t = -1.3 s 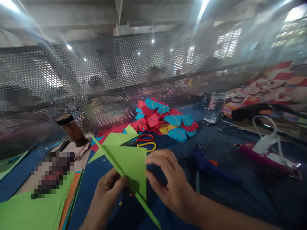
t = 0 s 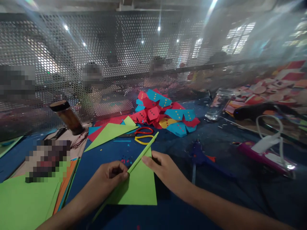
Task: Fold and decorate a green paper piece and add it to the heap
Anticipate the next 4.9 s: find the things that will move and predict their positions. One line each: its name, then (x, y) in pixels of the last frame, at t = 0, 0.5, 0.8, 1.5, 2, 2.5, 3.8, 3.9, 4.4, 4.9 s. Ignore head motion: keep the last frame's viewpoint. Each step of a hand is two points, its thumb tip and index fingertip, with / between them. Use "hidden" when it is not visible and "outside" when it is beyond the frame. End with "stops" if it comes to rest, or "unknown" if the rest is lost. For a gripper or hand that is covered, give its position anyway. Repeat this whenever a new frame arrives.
folded green paper piece: (137, 182) (129, 177) (128, 188) stops
left hand: (131, 173)/(127, 178) (126, 168)/(123, 172) (124, 180)/(126, 182) (123, 186)/(128, 189) (122, 204)/(130, 195) (120, 201)/(129, 198) (123, 206)/(130, 203) (124, 205)/(131, 202) (125, 207)/(131, 204) (125, 210)/(131, 204)
right hand: (142, 158)/(150, 169) (149, 180)/(132, 176) (135, 196)/(135, 192) (132, 199)/(137, 196) (134, 196)/(137, 194) (134, 194)/(132, 187) (133, 201)/(133, 196) (133, 202)/(133, 197) (133, 199)/(132, 194) (134, 200)/(132, 193)

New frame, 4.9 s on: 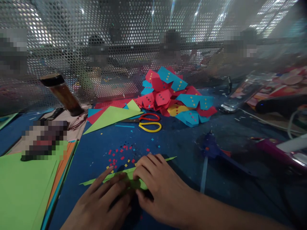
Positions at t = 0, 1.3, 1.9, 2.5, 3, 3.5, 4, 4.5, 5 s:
folded green paper piece: (131, 176) (134, 180) (132, 182) (134, 181) (133, 182) (128, 185) (125, 181) (126, 185) (119, 176)
left hand: (128, 200)/(134, 193) (123, 209)/(129, 198) (121, 206)/(119, 203) (122, 202)/(126, 196) (115, 189)/(125, 183) (114, 178)/(117, 179) (120, 181)/(115, 180) (126, 189)/(122, 194) (119, 182)/(114, 187)
right hand: (138, 189)/(136, 181) (151, 187)/(138, 182) (154, 188)/(138, 182) (142, 167)/(143, 168) (142, 168)/(143, 170) (146, 174)/(140, 168) (131, 182)/(134, 181) (131, 182)/(134, 181) (148, 150)/(146, 161)

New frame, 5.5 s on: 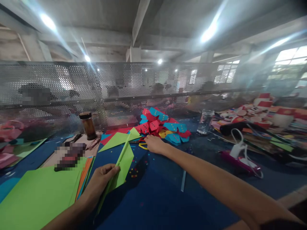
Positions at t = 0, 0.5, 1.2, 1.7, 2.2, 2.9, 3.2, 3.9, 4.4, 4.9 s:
folded green paper piece: (121, 167) (119, 164) (113, 155) (117, 154) (118, 156) stops
red and yellow handled scissors: (143, 144) (147, 144) (149, 163) (146, 166) (144, 169) stops
left hand: (123, 167)/(119, 175) (119, 163)/(117, 171) (112, 153)/(109, 163) (115, 154)/(112, 162) (117, 155)/(116, 163) (117, 155)/(117, 163) (118, 155)/(116, 163) (117, 155)/(116, 164) stops
right hand: (148, 144)/(145, 142) (151, 146)/(149, 140) (146, 169)/(149, 172) (147, 176)/(151, 178) (147, 180)/(149, 180) (148, 180)/(150, 180) stops

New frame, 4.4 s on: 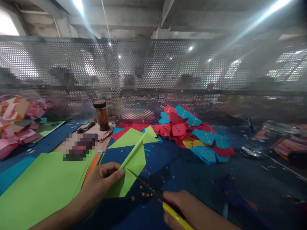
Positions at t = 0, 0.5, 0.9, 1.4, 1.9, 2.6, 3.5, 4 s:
folded green paper piece: (129, 170) (129, 170) (129, 169) (128, 170) (128, 169) (129, 171) (141, 199) (141, 197)
red and yellow handled scissors: (163, 203) (163, 203) (163, 203) (162, 203) (163, 202) (175, 157) stops
left hand: (127, 169)/(123, 178) (127, 170)/(123, 179) (126, 170)/(122, 179) (126, 169)/(122, 178) (126, 168)/(119, 177) (128, 172)/(119, 182) (137, 196)/(133, 206) (136, 194)/(126, 199)
right hand: (168, 218)/(171, 223) (168, 217)/(172, 223) (169, 220)/(171, 222) (170, 219)/(171, 220) (170, 213)/(172, 219) (175, 159)/(177, 156) (149, 190)/(149, 192) (151, 188)/(152, 192)

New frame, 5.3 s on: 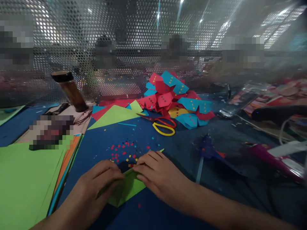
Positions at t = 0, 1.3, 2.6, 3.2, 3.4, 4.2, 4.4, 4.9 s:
folded green paper piece: (129, 184) (132, 177) stops
left hand: (119, 179)/(126, 181) (124, 195)/(132, 195) (125, 194)/(136, 189) (125, 186)/(136, 185) (125, 181)/(134, 186) (130, 180)/(134, 184) (128, 183)/(133, 187) (125, 192)/(134, 188)
right hand: (139, 176)/(133, 171) (136, 191)/(138, 190) (141, 184)/(141, 187) stops

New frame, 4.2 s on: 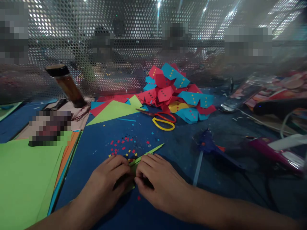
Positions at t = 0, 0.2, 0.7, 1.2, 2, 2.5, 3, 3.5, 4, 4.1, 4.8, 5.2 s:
left hand: (130, 174)/(134, 178) (128, 176)/(133, 180) (125, 185)/(134, 182) (124, 187)/(132, 187) (123, 188)/(135, 185) (121, 186)/(133, 188) (121, 188)/(135, 184) (120, 187)/(134, 184) (118, 182)/(130, 183) (119, 183)/(130, 185) stops
right hand: (138, 177)/(141, 181) (139, 177)/(141, 181) (139, 178)/(141, 181) (139, 177)/(141, 180) (139, 182)/(138, 184) (139, 191)/(138, 186) (142, 193)/(141, 193) (143, 191)/(142, 188) (143, 193)/(140, 187) (142, 193)/(139, 186) (140, 188)/(137, 183) (143, 190)/(143, 189)

